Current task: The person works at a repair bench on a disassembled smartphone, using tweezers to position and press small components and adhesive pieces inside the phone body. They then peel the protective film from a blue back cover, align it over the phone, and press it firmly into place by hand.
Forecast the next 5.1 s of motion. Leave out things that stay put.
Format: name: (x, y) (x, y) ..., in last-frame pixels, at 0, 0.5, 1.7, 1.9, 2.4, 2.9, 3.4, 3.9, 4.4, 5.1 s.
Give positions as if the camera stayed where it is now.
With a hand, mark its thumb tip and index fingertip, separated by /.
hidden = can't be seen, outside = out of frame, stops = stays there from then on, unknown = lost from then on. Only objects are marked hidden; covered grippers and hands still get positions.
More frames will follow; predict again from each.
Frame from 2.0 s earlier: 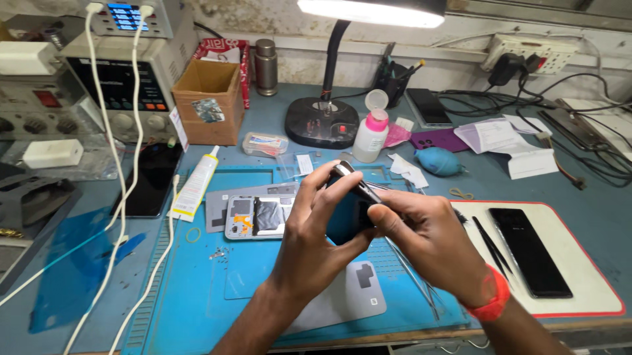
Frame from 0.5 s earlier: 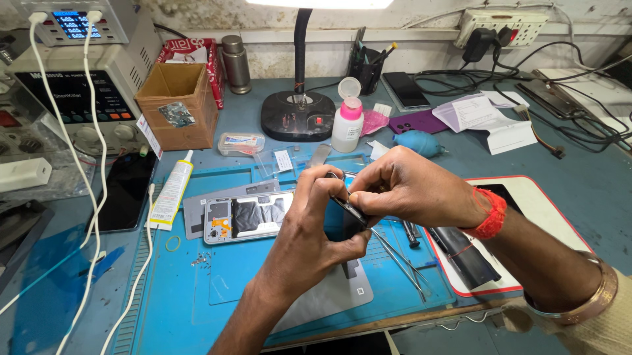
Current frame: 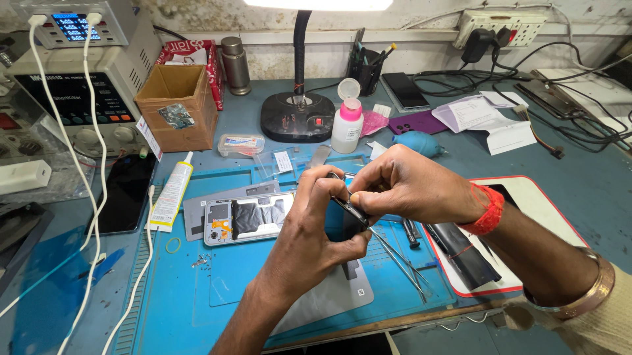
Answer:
black smartphone: (345, 210) (342, 208) (317, 209) (322, 194) (413, 214) (580, 199) (572, 222) (540, 220) stops
left hand: (366, 236)/(343, 193) (363, 237)/(349, 191) (309, 234)/(296, 179) (319, 239)/(293, 170) (403, 290)/(476, 267) (360, 275)/(376, 214) (305, 339)/(308, 271) (303, 329)/(305, 279) (305, 325)/(306, 278) (306, 329)/(308, 271)
right hand: (353, 201)/(344, 206) (353, 201)/(343, 205) (332, 203)/(323, 197) (341, 217)/(335, 182) (440, 218)/(409, 215) (591, 205)/(582, 199) (576, 228)/(593, 230) (461, 209)/(466, 172) (389, 207)/(382, 154) (287, 240)/(262, 192)

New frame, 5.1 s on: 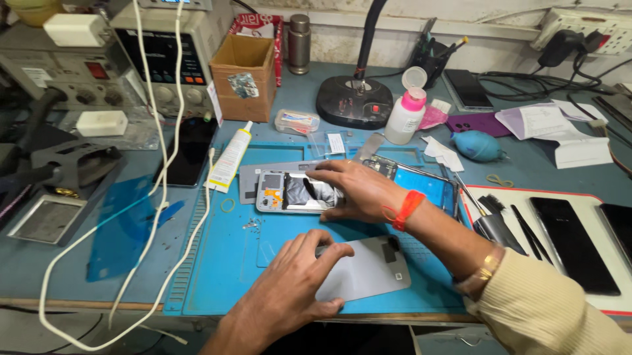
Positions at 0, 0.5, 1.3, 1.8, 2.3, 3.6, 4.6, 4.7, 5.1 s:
blue adhesive film with black border: (417, 185) (417, 185) (406, 185) (421, 157) (348, 118) (369, 138) (340, 125) (341, 125) (334, 127)
clear plastic liner sheet: hidden hidden (399, 186) (416, 158) (338, 117) (347, 141) (337, 125) (340, 123) (361, 101)
left hand: (338, 308)/(347, 253) (335, 314)/(336, 255) (338, 296)/(339, 256) (337, 281)/(335, 245) (307, 104)/(320, 90) (334, 152)/(328, 137) (328, 146)/(338, 129) (329, 147)/(338, 129) (322, 144)/(331, 128)
right hand: (327, 221)/(309, 171) (329, 218)/(310, 176) (413, 222)/(400, 154) (455, 176)/(441, 157) (382, 151)/(372, 116) (383, 162)/(381, 141) (372, 171)/(381, 141) (372, 170)/(382, 140) (366, 175)/(374, 148)

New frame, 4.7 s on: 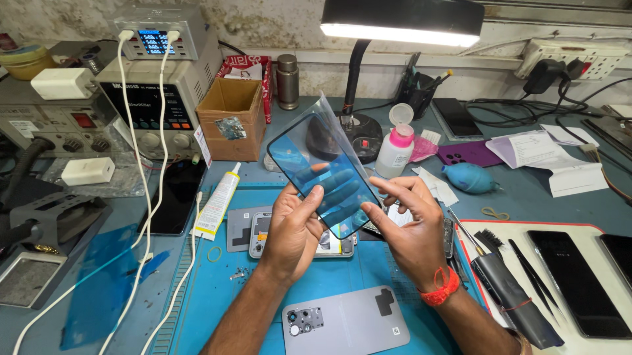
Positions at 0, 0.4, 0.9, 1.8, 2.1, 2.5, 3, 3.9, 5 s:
blue adhesive film with black border: (325, 175) (317, 176) (321, 176) (309, 173) (313, 179) (318, 177) (305, 172) (354, 153) (347, 183)
clear plastic liner sheet: (328, 164) (348, 141) (330, 164) (326, 156) (329, 157) (334, 146) (317, 143) (372, 138) (313, 167)
left hand: (318, 187)/(327, 169) (311, 185)/(320, 167) (311, 186)/(320, 167) (298, 182)/(301, 160) (331, 194)/(329, 178) (344, 205)/(343, 193) (345, 203)/(339, 203) (333, 200)/(336, 178) (289, 180)/(275, 155)
right hand: (364, 209)/(371, 179) (357, 214)/(364, 186) (358, 212)/(363, 198) (382, 196)/(375, 176) (380, 198)/(377, 177) (373, 205)/(369, 188) (367, 209)/(358, 206) (369, 205)/(366, 207) (390, 188)/(381, 183)

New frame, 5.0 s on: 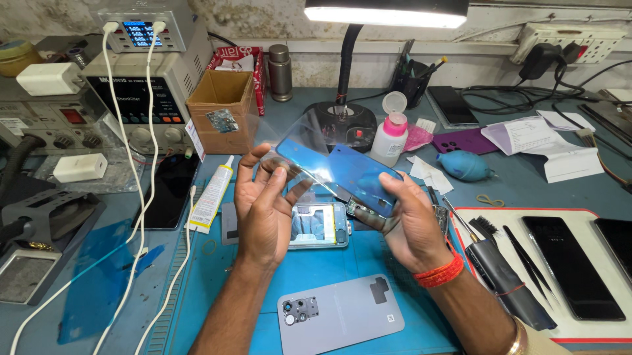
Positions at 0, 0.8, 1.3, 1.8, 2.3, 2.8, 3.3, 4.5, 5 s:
blue adhesive film with black border: (341, 174) (365, 161) (396, 171) (398, 167) (397, 167) (400, 164) (405, 154) (394, 165) (392, 168)
clear plastic liner sheet: (306, 158) (296, 143) (282, 144) (282, 149) (279, 160) (278, 176) hidden hidden hidden
left hand: (282, 171)/(268, 146) (263, 167)/(239, 139) (245, 164)/(220, 133) (220, 165)/(204, 134) (215, 166)/(204, 140) (206, 168)/(197, 146) (221, 194)/(219, 175) outside/(304, 287) outside/(285, 266)
right hand: (384, 177)/(375, 173) (400, 172)/(396, 163) (412, 175)/(413, 170) (422, 169)/(423, 164) (425, 168)/(425, 164) (428, 166)/(429, 163) (435, 161)/(436, 156) (423, 170)/(429, 160) (421, 173)/(426, 159)

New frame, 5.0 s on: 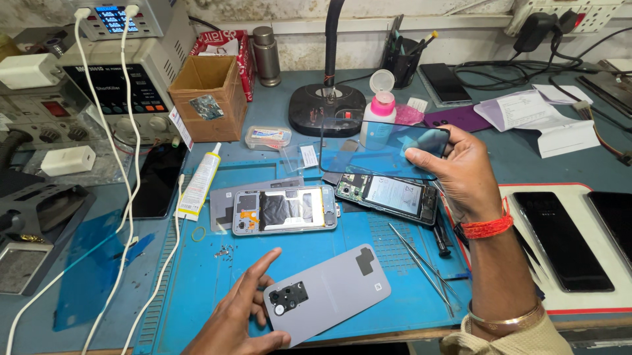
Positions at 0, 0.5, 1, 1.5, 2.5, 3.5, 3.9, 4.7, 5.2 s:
blue adhesive film with black border: (382, 149) (392, 142) (392, 150) (425, 138) (357, 123) (376, 151) (405, 136) (325, 209) (318, 210)
grey phone back cover: (327, 295) (293, 245) (292, 227) (311, 223) (328, 191) (320, 195) (324, 193) (306, 190) (309, 195)
left hand: (289, 339)/(278, 251) (242, 269)/(244, 255) (282, 203)/(294, 186) (318, 203)/(335, 162) (351, 136)/(346, 138) (340, 150)/(345, 142) (300, 152)/(341, 135) (260, 151)/(306, 124) (256, 167)/(312, 123)
right hand: (411, 153)/(416, 139) (415, 151)/(424, 136) (411, 156)/(420, 134) (436, 145)/(449, 138) (382, 162)/(386, 147) (373, 175)/(365, 169) (400, 156)/(395, 151) (334, 221)/(327, 218) (331, 225)/(323, 222)

